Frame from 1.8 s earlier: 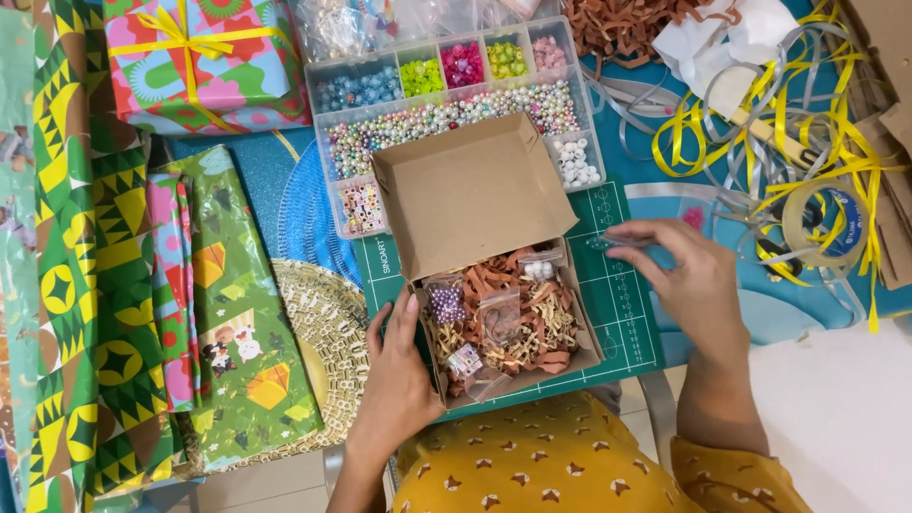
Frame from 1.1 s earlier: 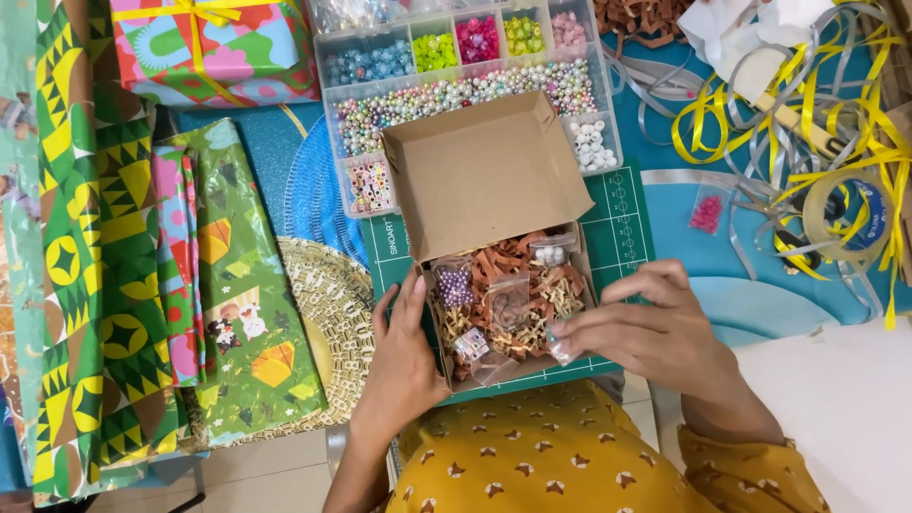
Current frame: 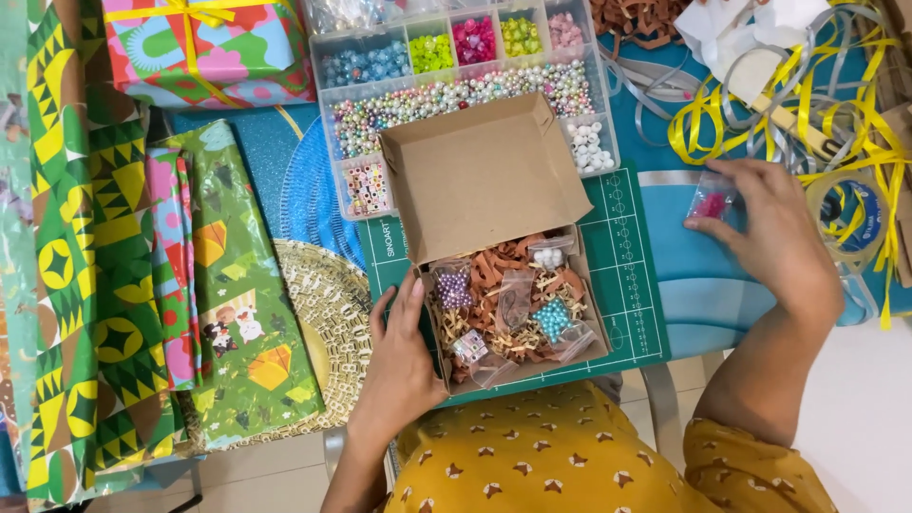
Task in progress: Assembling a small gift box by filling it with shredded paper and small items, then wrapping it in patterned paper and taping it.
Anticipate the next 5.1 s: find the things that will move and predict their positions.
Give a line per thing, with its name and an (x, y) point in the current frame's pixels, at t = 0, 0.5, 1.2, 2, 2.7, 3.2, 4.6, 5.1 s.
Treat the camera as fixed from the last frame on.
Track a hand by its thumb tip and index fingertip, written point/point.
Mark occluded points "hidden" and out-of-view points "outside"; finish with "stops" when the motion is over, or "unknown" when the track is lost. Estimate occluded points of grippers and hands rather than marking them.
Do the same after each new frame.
small bag of pink beads: (711, 202) (707, 221) (526, 324) (505, 323) (505, 323) hidden hidden hidden
brown cardboard gift box: (496, 254) (491, 248) (491, 248) (491, 248) (500, 248) (536, 296) (516, 294) (517, 289)
left hand: (437, 355)/(423, 296) (458, 376)/(411, 310) (487, 264)/(496, 255) (403, 269)/(371, 221) (402, 299)/(365, 231) (399, 322)/(388, 280) (454, 381)/(426, 364) (443, 364)/(443, 357)
right hand: (691, 224)/(711, 163) (722, 223)/(704, 201) (559, 314)/(545, 308) (578, 272)/(567, 261) (597, 224)/(605, 167) (581, 291)/(598, 237) (606, 344)/(646, 307) (598, 335)/(600, 324)

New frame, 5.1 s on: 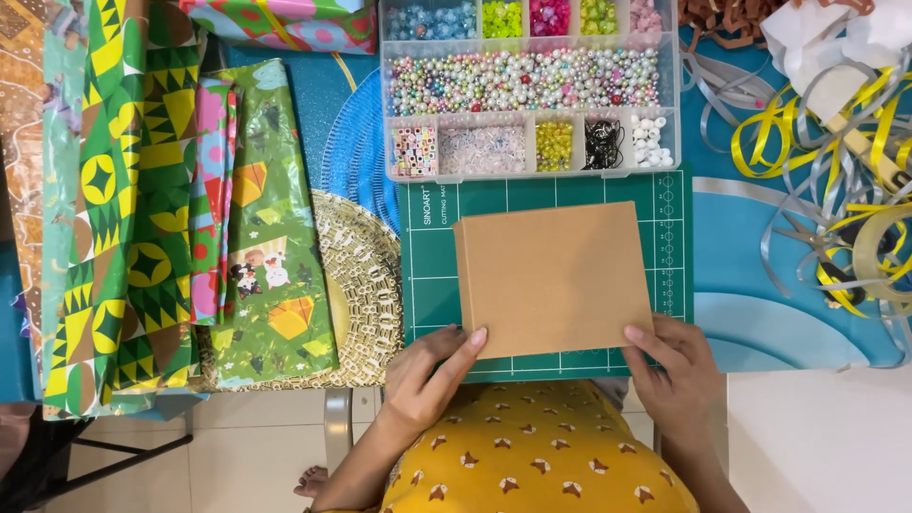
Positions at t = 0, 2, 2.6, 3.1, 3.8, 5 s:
brown cardboard gift box: (554, 279) (803, 161) stops
orange-brown batik wrapping paper: (23, 164) (23, 164) (23, 164) (23, 164) (16, 135) outside
left hand: (471, 342)/(475, 334) (363, 275)/(343, 246) (219, 250)/(207, 239) (145, 234)/(57, 214) (54, 263)/(6, 250) outside

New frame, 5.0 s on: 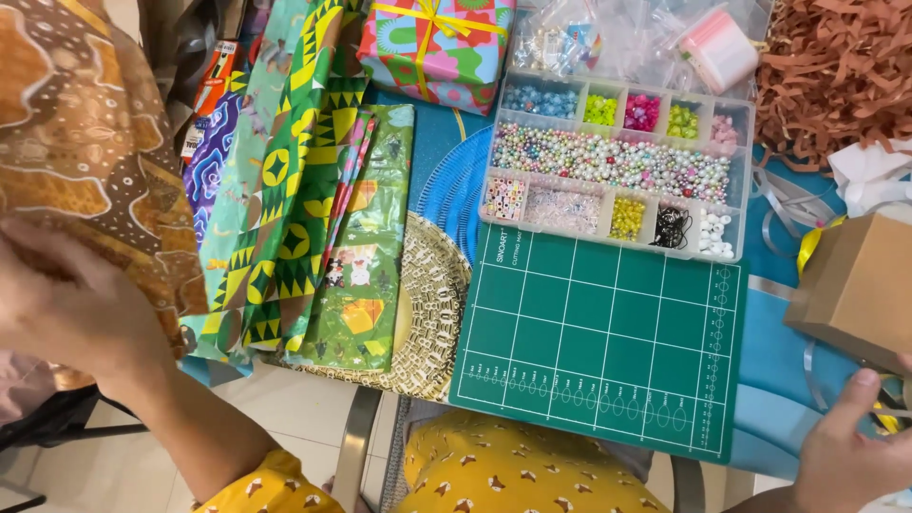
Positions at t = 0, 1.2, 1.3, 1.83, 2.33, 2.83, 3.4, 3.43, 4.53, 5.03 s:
orange-brown batik wrapping paper: (86, 178) (822, 338) (807, 361) (654, 282) (649, 287) (611, 279) (593, 275) (595, 275) (619, 279) (616, 337)
left hand: (16, 221)/(55, 255) (607, 359)/(607, 284) (617, 384)/(626, 299) (583, 369)/(585, 288) (571, 348)/(591, 340) (464, 315)/(484, 305) (455, 323)/(482, 327) (459, 326)/(481, 326) (476, 370)/(483, 344) (471, 448)/(500, 443)
right hand: (828, 374)/(848, 366) (660, 396)/(695, 317) (643, 385)/(666, 303) (584, 364)/(642, 288) (603, 376)/(636, 313) (744, 367)/(759, 358) (711, 369)/(696, 364) (717, 372)/(703, 367) unknown

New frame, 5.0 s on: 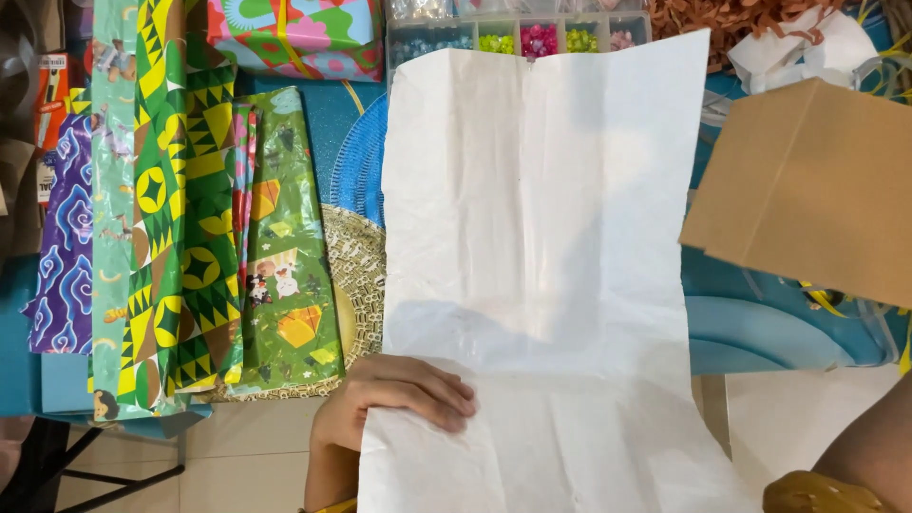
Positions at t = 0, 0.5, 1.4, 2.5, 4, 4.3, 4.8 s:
orange-brown batik wrapping paper: (542, 285) (541, 293) (560, 255) (532, 247) (535, 271) (536, 269) (535, 276)
left hand: (421, 436)/(454, 420) (420, 470)/(461, 455) (420, 294)/(399, 336) (570, 398)/(566, 292) (582, 418)/(570, 269) stops

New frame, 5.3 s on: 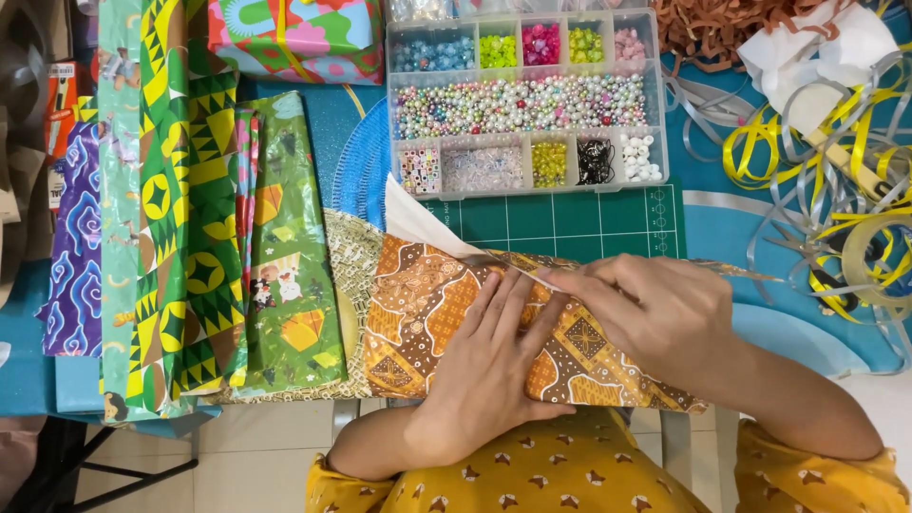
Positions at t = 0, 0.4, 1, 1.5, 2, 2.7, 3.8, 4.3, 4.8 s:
orange-brown batik wrapping paper: (530, 313) (546, 287) (551, 289) (548, 290) (544, 283) (551, 287) (540, 292) (544, 291) (548, 292)
left hand: (582, 415)/(563, 289) (580, 359)/(538, 302) (565, 361)/(542, 330) (536, 359)/(527, 326) (345, 271)/(345, 197) (394, 284)/(390, 286) (572, 367)/(554, 294) stops
right hand: (576, 279)/(545, 275) (564, 285)/(543, 278) (558, 289)/(544, 282) (543, 335)/(542, 289) (526, 358)/(531, 291) (529, 357)/(540, 287) (777, 257)/(785, 233) (713, 233)/(707, 247) (760, 264)/(712, 255)

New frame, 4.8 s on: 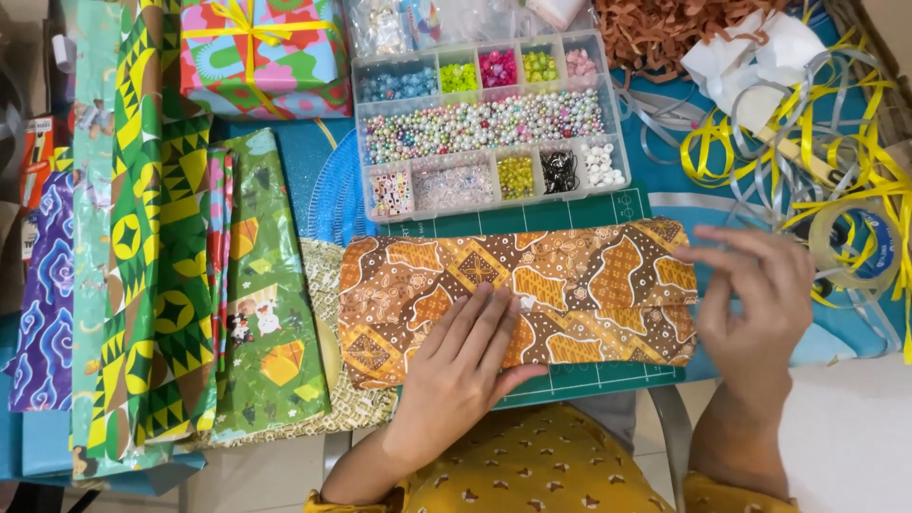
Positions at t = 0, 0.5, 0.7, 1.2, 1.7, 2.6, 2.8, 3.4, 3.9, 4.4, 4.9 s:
orange-brown batik wrapping paper: (516, 301) (500, 295) (500, 304) (495, 304) (500, 301) (500, 305) (501, 305) (503, 300) (489, 257) stops
roll of clear tape: (854, 244) (854, 244) (854, 244) (902, 223) (601, 305) (548, 328) (545, 330) (559, 397) (574, 456) (559, 452) (550, 456)
left hand: (550, 375)/(517, 304) (550, 368)/(525, 301) (546, 370)/(530, 303) (543, 372)/(526, 306) (566, 416)/(498, 286) (562, 399)/(551, 321) (554, 397)/(548, 320) (577, 415)/(580, 398) outside/(582, 395) (579, 485)/(611, 381) (577, 496)/(609, 378)
right hand: (713, 254)/(667, 250) (579, 355)/(564, 314) (788, 268)/(782, 277) outside (652, 350)/(704, 326) (563, 396)/(577, 359) (566, 391)/(574, 356) (598, 408)/(584, 395) (597, 423)/(591, 410) (638, 389)/(631, 380) (613, 349)/(636, 317)

